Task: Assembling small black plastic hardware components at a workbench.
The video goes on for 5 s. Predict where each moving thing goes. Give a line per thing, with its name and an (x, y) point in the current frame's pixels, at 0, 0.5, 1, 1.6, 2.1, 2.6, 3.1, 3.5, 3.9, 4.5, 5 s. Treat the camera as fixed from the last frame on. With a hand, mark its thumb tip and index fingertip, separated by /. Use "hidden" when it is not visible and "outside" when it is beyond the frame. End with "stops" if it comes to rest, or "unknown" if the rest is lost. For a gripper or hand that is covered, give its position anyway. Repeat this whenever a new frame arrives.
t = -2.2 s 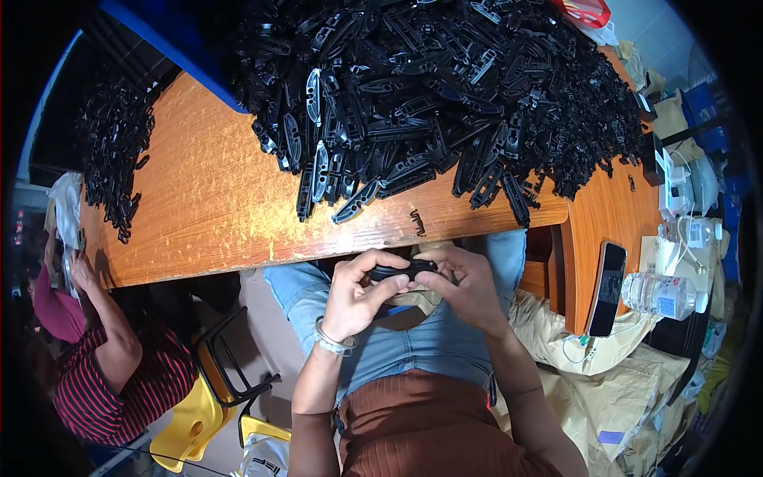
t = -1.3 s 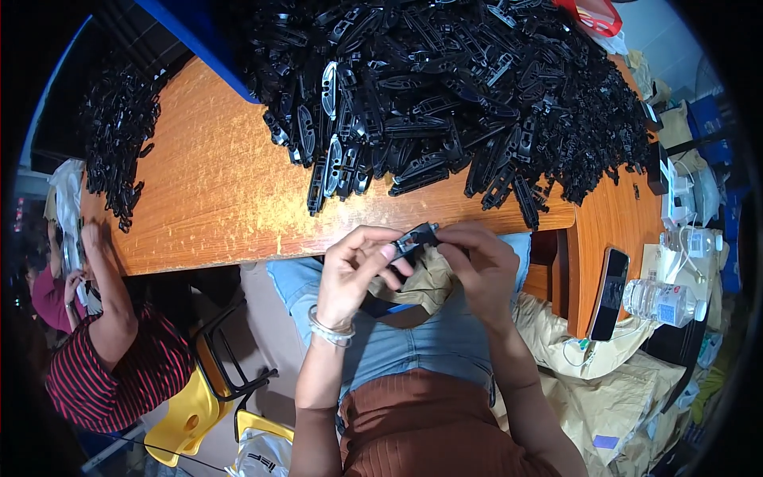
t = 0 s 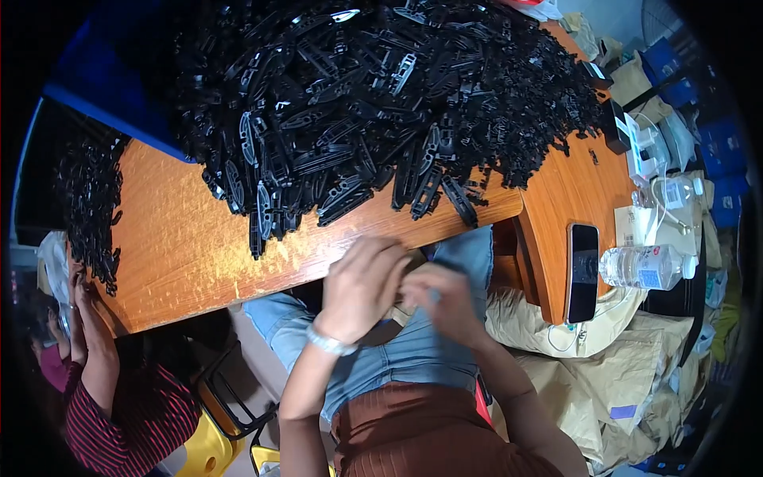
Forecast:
black oblong plastic housing: (459, 202) (456, 195) (413, 244) (406, 252) hidden hidden hidden hidden hidden hidden hidden
small black plastic clip: hidden (469, 188) (445, 241) hidden hidden hidden hidden hidden hidden hidden hidden
black oblong plastic housing: (426, 193) (426, 193) (426, 193) (426, 193) (429, 184) (434, 186) (395, 209) (404, 240) (405, 246) hidden hidden
small black plastic clip: hidden hidden hidden hidden hidden (458, 227) (433, 212) (425, 234) hidden hidden hidden
black oblong plastic housing: hidden hidden hidden hidden hidden hidden hidden (396, 184) (396, 184) (402, 159) (404, 238)
small black plastic clip: hidden hidden hidden hidden hidden hidden (416, 190) (416, 190) (416, 190) (420, 186) (433, 221)
left hand: (398, 263)/(406, 246) (440, 223)/(444, 206) (409, 259)/(403, 237) (408, 264)/(397, 246) (430, 215)/(429, 201) (426, 207)/(420, 195) (400, 221)/(394, 201) (414, 249)/(408, 227) (407, 257)/(408, 242) (414, 181)/(400, 158) (407, 247)/(405, 228)
right hand: (417, 282)/(410, 274) (471, 199)/(472, 193) (460, 242)/(453, 230) (431, 265)/(426, 244) (436, 240)/(434, 231) (448, 225)/(448, 215) (445, 222)/(445, 212) (437, 228)/(433, 224) (425, 262)/(419, 238) (425, 200)/(424, 189) (446, 233)/(441, 221)

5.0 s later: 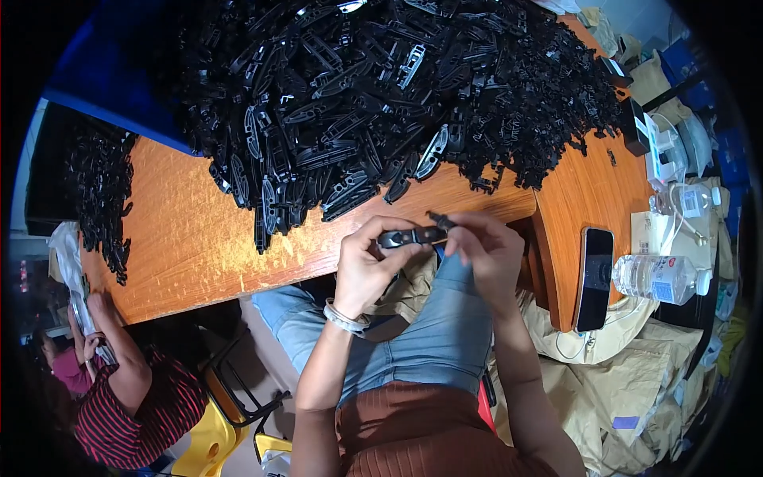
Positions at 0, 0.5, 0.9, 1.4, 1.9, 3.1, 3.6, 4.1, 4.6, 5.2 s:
black oblong plastic housing: (432, 151) (432, 151) (432, 151) (443, 151) (452, 226) hidden hidden hidden hidden hidden
black oblong plastic housing: hidden hidden hidden hidden (399, 178) (394, 171) (417, 221) (409, 248) (418, 277) hidden
small black plastic clip: hidden hidden hidden hidden (431, 184) (433, 183) (438, 225) (428, 245) hidden hidden
left hand: (414, 246)/(412, 226) (421, 258)/(420, 240) (432, 213)/(425, 204) (436, 174)/(422, 168) (444, 254)/(428, 238) (406, 195)/(396, 177) (399, 234)/(398, 218) (412, 258)/(407, 236) (409, 255)/(413, 246) (450, 168)/(426, 175)
right hand: (455, 233)/(450, 220) (439, 255)/(440, 239) (443, 269)/(434, 255) (484, 205)/(485, 199) (472, 238)/(474, 226) (437, 209)/(424, 201) (449, 222)/(442, 211) (445, 246)/(441, 233) (434, 283)/(428, 266) (465, 172)/(468, 157)

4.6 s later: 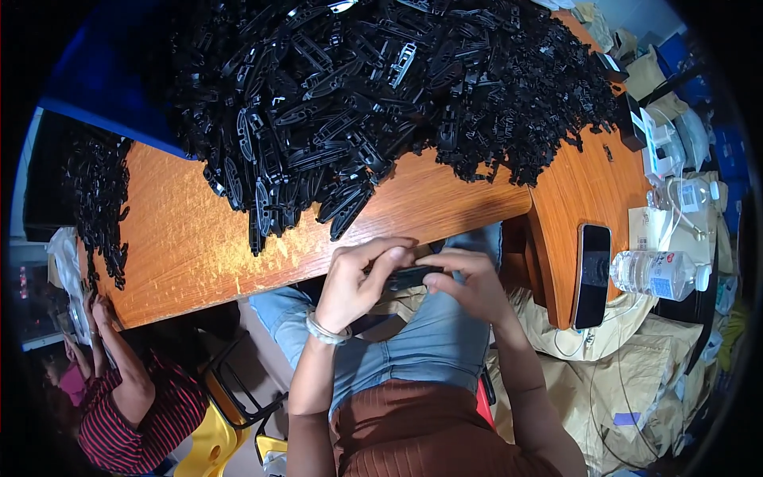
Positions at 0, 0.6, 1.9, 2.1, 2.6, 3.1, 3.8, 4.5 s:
black oblong plastic housing: hidden (440, 150) (395, 281) hidden hidden hidden hidden hidden
black oblong plastic housing: hidden hidden hidden hidden hidden (410, 227) (393, 253) (393, 255)
small black plastic clip: hidden hidden hidden hidden hidden (425, 192) (413, 247) hidden
left hand: (402, 255)/(406, 246) (443, 166)/(418, 173) (380, 271)/(384, 262) (347, 259)/(349, 257) (302, 177)/(303, 154) (384, 241)/(379, 235) (386, 261)/(385, 242) (396, 266)/(379, 254)
right hand: (428, 282)/(422, 265) (458, 170)/(460, 155) (410, 279)/(401, 263) (415, 273)/(406, 263) (466, 143)/(458, 130) (437, 206)/(439, 195) (428, 248)/(424, 240) (413, 268)/(408, 242)

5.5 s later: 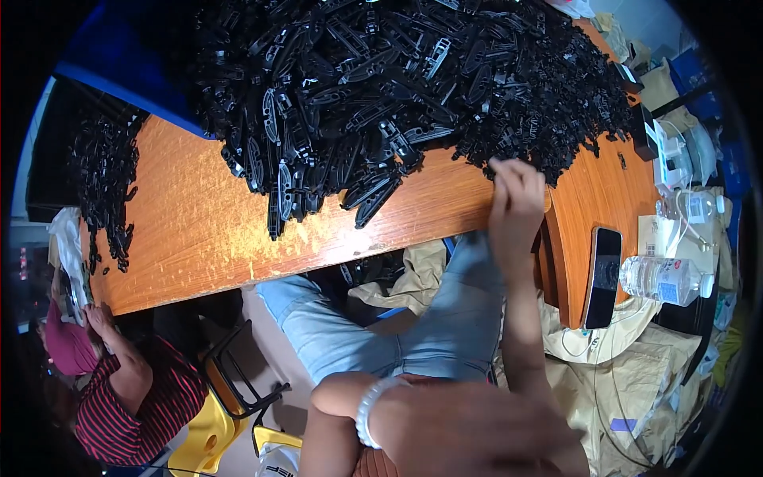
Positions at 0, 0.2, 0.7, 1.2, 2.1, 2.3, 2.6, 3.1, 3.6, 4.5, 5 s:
bunch of small black clips: (491, 167) (474, 167) (453, 168) stops
black oblong plastic housing: (377, 203) (377, 203) (377, 203) (390, 200) (395, 258) (396, 269) (401, 269) hidden hidden hidden hidden
small black plastic clip: hidden hidden (461, 206) (454, 212) (412, 251) hidden hidden hidden hidden hidden hidden
black oblong plastic housing: hidden hidden hidden hidden (377, 187) (377, 187) (377, 187) (378, 186) (388, 207) (422, 251) (411, 259)
small black plastic clip: hidden hidden hidden hidden hidden hidden hidden hidden (446, 202) (436, 231) (432, 253)
left hand: outside/(571, 458) outside outside (382, 222)/(377, 208) (389, 270)/(378, 252) (400, 281)/(396, 262) (399, 277)/(399, 264) (381, 205)/(381, 187) (377, 219)/(374, 204) (419, 259)/(415, 233) (419, 273)/(420, 248)
right hand: (494, 186)/(489, 172) (495, 176)/(488, 158) (526, 177)/(527, 164) (466, 221)/(466, 212) (429, 256)/(428, 247) (426, 264)/(427, 255) (419, 276)/(420, 256) (469, 198)/(467, 194) (457, 195)/(456, 185) (445, 243)/(444, 233) (444, 255)/(443, 244)

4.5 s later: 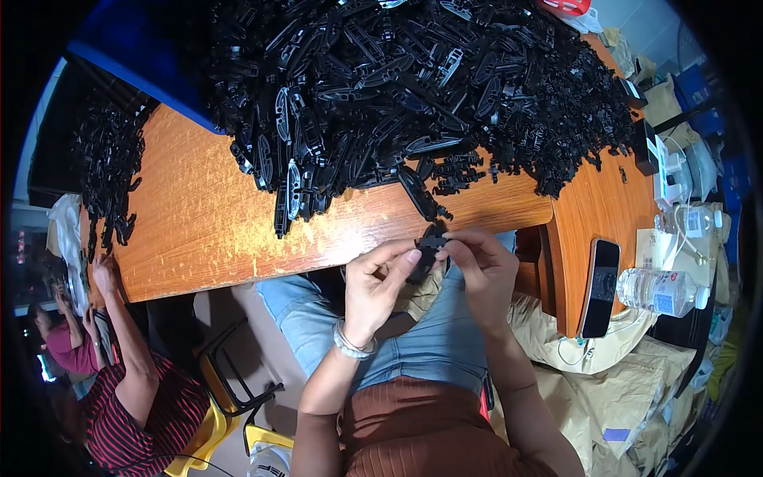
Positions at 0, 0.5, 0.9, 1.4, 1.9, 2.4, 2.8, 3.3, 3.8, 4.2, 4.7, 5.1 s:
black oblong plastic housing: (423, 255) (412, 262) (417, 267) (410, 266) (421, 268) (428, 269) (427, 267) (424, 268) (425, 266) (420, 271) hidden hidden
small black plastic clip: (438, 236) (432, 257) hidden hidden hidden hidden hidden hidden hidden hidden hidden hidden
left hand: (420, 263)/(417, 237) (419, 276)/(421, 252) (423, 277)/(425, 257) (420, 274)/(423, 257) (435, 281)/(430, 264) (440, 281)/(431, 266) (428, 274)/(436, 257) (430, 270)/(436, 259) unknown
right hand: (446, 248)/(445, 238) (444, 260)/(444, 249) (449, 262)/(451, 255) (445, 268)/(446, 261) (447, 273)/(439, 254) (452, 269)/(440, 252) (449, 271)/(438, 259) (447, 267)/(436, 257) (446, 269)/(434, 260) (447, 269)/(435, 260) (428, 270)/(421, 262) (437, 267)/(436, 269)

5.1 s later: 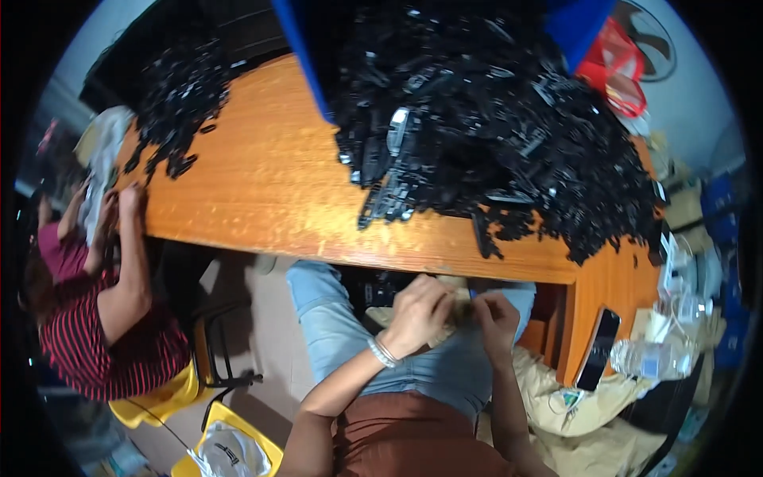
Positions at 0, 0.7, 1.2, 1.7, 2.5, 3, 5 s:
black oblong plastic housing: (482, 234) (464, 237) (465, 266) (471, 283) (467, 282) (471, 298) hidden
small black plastic clip: hidden (498, 247) (485, 262) hidden hidden hidden hidden
left hand: (449, 295)/(449, 289) (465, 246)/(459, 229) (460, 278)/(464, 257) (474, 292)/(472, 263) (479, 289)/(476, 283) (459, 285)/(464, 275) (475, 282)/(474, 282)
right hand: (475, 300)/(474, 302) (497, 252)/(497, 239) (496, 272)/(491, 260) (492, 279)/(489, 273) (487, 288)/(482, 277) (480, 295)/(474, 287) (545, 227)/(546, 220)

